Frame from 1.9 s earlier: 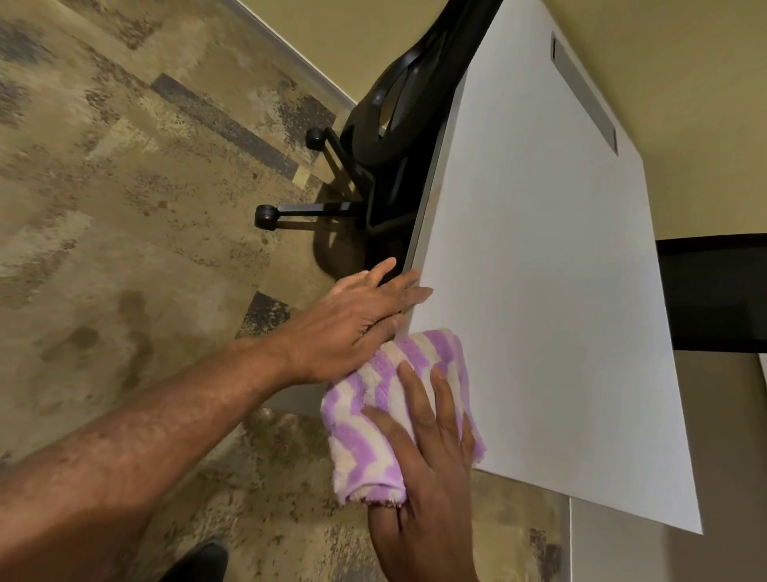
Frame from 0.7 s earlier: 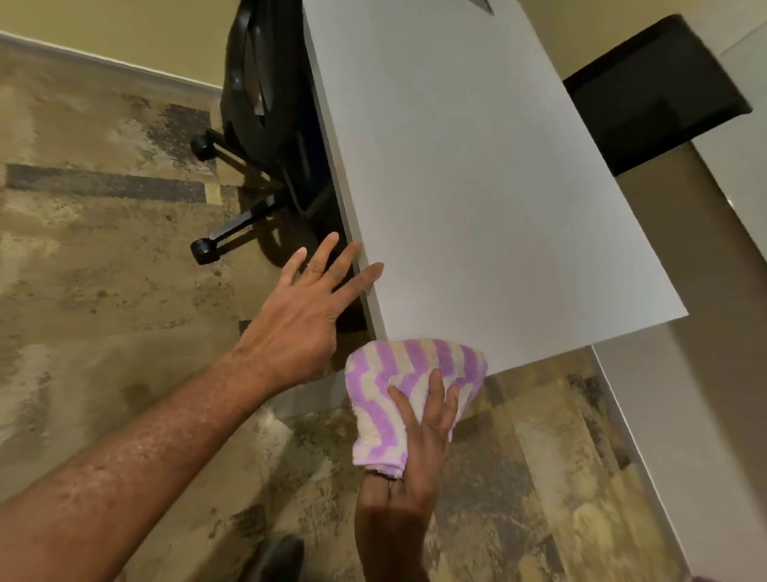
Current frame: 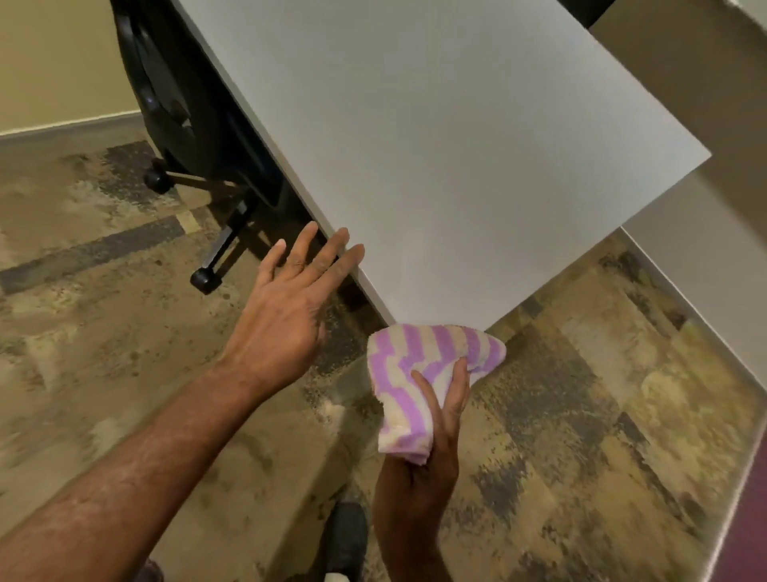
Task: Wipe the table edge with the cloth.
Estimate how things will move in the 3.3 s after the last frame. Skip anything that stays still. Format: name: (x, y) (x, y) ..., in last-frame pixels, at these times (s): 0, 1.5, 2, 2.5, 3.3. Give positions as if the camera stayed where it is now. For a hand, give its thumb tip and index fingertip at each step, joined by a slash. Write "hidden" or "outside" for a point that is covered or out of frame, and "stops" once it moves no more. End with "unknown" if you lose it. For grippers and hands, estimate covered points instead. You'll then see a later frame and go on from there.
purple and white striped cloth: (422, 379) hidden hidden (339, 321) (509, 334)
left hand: (313, 302)/(353, 241) (305, 313)/(353, 241) (321, 292)/(355, 238) (313, 269)/(353, 244) (340, 268)/(370, 232)

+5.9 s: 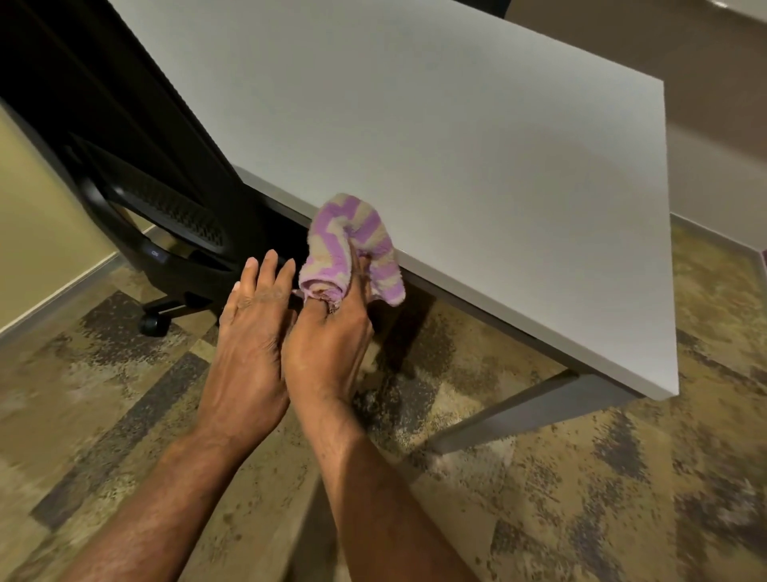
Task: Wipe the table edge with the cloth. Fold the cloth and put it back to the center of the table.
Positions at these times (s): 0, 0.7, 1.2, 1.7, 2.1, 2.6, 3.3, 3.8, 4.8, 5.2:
purple and white striped cloth: hidden hidden (460, 243) (415, 233) (517, 287) (656, 354) outside outside outside outside

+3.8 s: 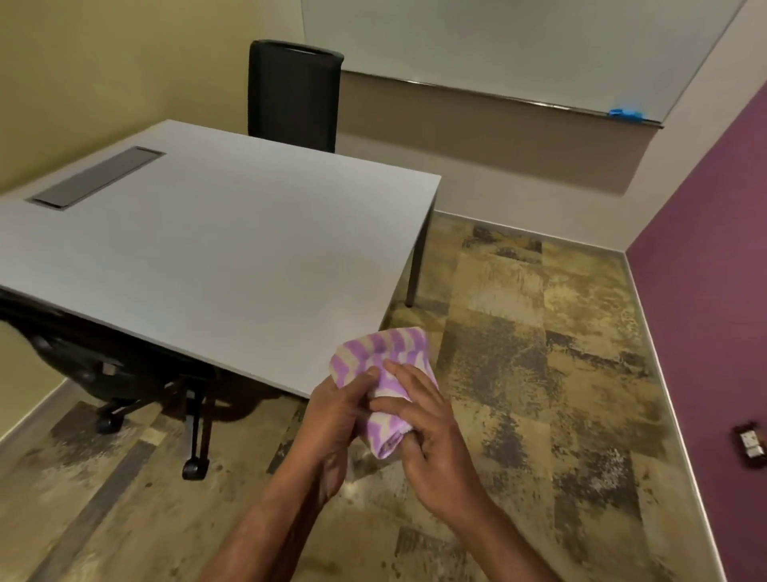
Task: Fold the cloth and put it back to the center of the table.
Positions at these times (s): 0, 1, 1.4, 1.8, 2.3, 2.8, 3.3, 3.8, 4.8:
purple and white striped cloth: (383, 374) (351, 327) (375, 286) (412, 221) (360, 168) (296, 132) (257, 127) (209, 150) (197, 179)
left hand: (378, 372)/(387, 367) (332, 315)/(343, 315) (359, 275)/(349, 280) (414, 232)/(390, 232) (373, 177)/(338, 175) (306, 142)/(272, 138) (270, 133)/(242, 140) (216, 159)/(189, 162) (212, 189)/(191, 186)
right hand: (411, 439)/(366, 399) (381, 330)/(363, 343) (402, 278)/(393, 281) (437, 205)/(429, 212) (380, 153)/(380, 162) (309, 127)/(312, 124) (276, 126)/(272, 122) (230, 147)/(226, 143) (221, 184)/(208, 179)

